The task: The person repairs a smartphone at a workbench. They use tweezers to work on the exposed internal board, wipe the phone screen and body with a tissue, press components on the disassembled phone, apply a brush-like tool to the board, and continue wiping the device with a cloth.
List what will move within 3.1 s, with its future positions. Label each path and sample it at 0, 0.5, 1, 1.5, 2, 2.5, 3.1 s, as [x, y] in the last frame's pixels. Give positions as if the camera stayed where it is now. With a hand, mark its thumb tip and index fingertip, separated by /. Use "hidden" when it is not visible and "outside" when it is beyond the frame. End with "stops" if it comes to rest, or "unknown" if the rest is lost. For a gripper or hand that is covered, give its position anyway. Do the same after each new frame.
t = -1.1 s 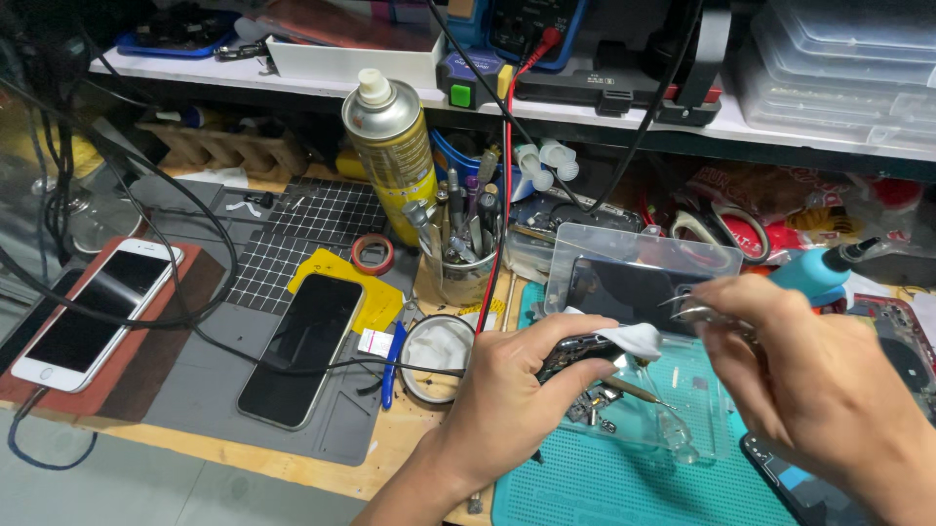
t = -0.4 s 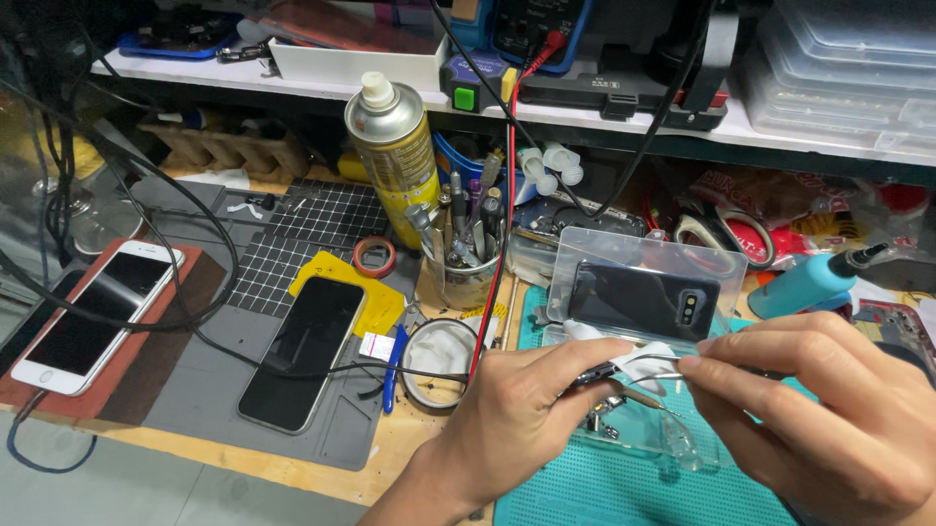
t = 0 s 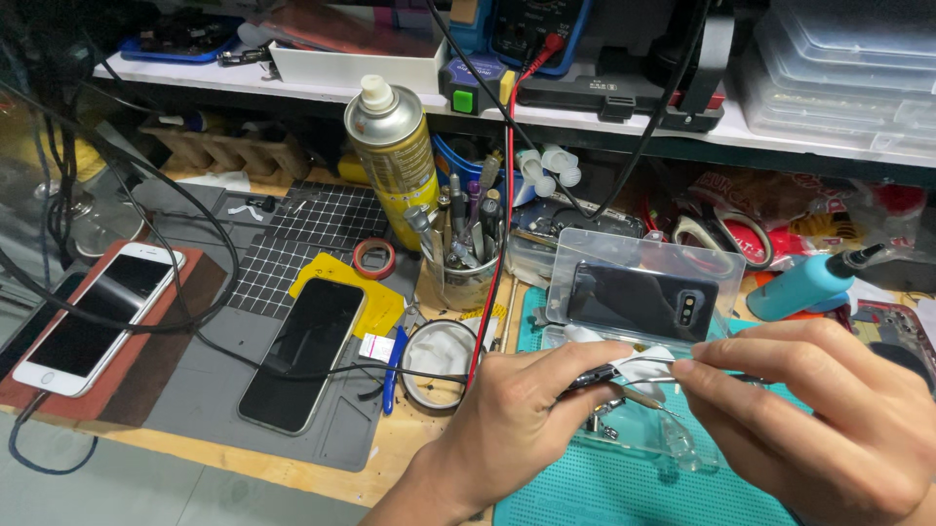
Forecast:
disassembled black smartphone: [588, 381] [587, 393] [580, 402] [604, 402] [652, 402] [684, 386] [691, 362]
metal tweezers: [679, 374] [674, 377] [671, 375] [700, 371] [777, 369] [785, 367] [787, 354]
small white wiping cloth: [643, 367] [644, 389] [638, 388] [674, 379] [721, 384] [753, 376] [760, 362]
left hand: [615, 399]/[625, 347] [621, 410]/[633, 358] [616, 412]/[625, 367] [648, 399]/[662, 359] [697, 401]/[707, 364] [729, 389]/[740, 351] [729, 374]/[745, 339]
right hand: [694, 397]/[688, 364] [697, 398]/[690, 378] [695, 401]/[690, 370] [709, 372]/[716, 361] [791, 378]/[804, 365] [804, 385]/[815, 361] [806, 368]/[816, 344]

